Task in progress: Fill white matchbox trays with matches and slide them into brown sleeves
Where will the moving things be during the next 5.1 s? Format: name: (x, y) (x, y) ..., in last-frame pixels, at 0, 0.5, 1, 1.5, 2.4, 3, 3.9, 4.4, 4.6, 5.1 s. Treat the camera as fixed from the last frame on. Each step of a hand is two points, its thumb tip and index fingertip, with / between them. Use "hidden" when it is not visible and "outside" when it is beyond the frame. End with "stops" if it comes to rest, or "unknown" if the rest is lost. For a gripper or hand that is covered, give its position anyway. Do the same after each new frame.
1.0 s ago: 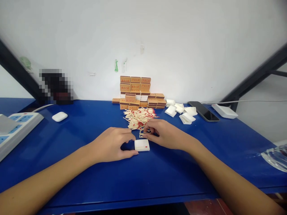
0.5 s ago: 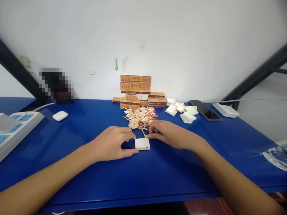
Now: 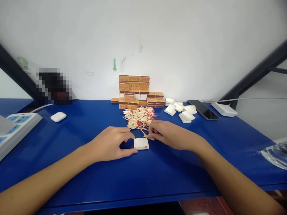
small bunch of red-tipped matches: (146, 136) (140, 142) (140, 144) (138, 143) (138, 143) (139, 144) hidden hidden hidden hidden
small bunch of red-tipped matches: hidden hidden hidden hidden hidden hidden hidden (147, 137) (147, 138) (140, 143)
right hand: (148, 135)/(153, 137) (140, 143)/(143, 143) (144, 141)/(145, 145) (142, 141)/(144, 145) (139, 145)/(144, 148) (141, 143)/(145, 145) (145, 135)/(145, 138) (148, 138)/(151, 139) (148, 138)/(152, 140) (143, 140)/(146, 143)

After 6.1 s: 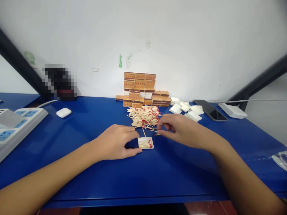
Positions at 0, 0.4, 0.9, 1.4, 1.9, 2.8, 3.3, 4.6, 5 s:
small bunch of red-tipped matches: (155, 133) (155, 131) (154, 131) (154, 131) (155, 132) (153, 134) (142, 144) hidden hidden
right hand: (158, 132)/(161, 134) (158, 132)/(164, 135) (160, 124)/(158, 126) (160, 122)/(161, 128) (165, 135)/(161, 138) (155, 132)/(159, 136) (146, 143)/(150, 146) (150, 133)/(153, 138) (157, 125)/(159, 128)

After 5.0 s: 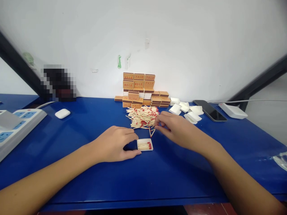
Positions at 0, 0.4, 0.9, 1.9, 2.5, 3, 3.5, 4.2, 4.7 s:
small bunch of red-tipped matches: (152, 133) (153, 134) (153, 133) (152, 133) (143, 145) (142, 145) (142, 146) hidden hidden
right hand: (157, 126)/(158, 129) (157, 131)/(160, 134) (156, 129)/(159, 132) (157, 133)/(154, 135) (148, 147)/(148, 150) (143, 147)/(144, 147) (149, 144)/(149, 147) (151, 133)/(151, 136) (150, 129)/(149, 132)

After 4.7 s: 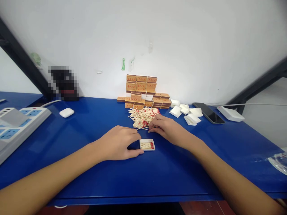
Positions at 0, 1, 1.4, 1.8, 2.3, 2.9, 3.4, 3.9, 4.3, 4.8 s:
small bunch of red-tipped matches: hidden hidden (138, 127) (142, 127) (143, 139) (144, 140) stops
right hand: (152, 128)/(150, 131) (143, 129)/(142, 124) (140, 127)/(142, 126) (142, 126)/(145, 127) (142, 141)/(146, 142) (146, 140)/(148, 141) (148, 139)/(148, 141) (148, 138)/(149, 141) (151, 138)/(152, 141) (149, 139)/(150, 141)

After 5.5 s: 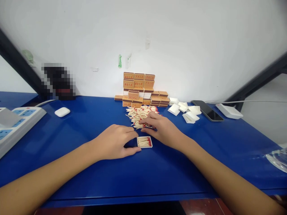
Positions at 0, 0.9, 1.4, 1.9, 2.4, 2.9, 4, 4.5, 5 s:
small bunch of red-tipped matches: (140, 126) (143, 138) stops
right hand: (144, 128)/(141, 125) (146, 138)/(148, 140) (144, 136)/(148, 139) (147, 137)/(147, 139) (144, 138)/(149, 141) (146, 139)/(149, 142) (146, 138)/(149, 140) stops

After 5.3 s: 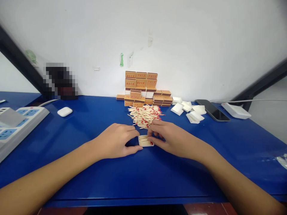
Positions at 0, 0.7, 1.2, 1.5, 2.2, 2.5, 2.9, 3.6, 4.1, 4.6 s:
small bunch of red-tipped matches: hidden hidden hidden hidden (143, 127) (143, 127) (143, 127) (146, 130) (144, 138) (145, 138)
right hand: (151, 137)/(152, 141) (150, 139)/(151, 142) (154, 125)/(155, 127) (156, 124)/(154, 123) (145, 127)/(148, 127) (146, 126)/(148, 128) (146, 127)/(146, 127) (147, 127)/(149, 130) (145, 135)/(147, 137) (149, 135)/(150, 139)

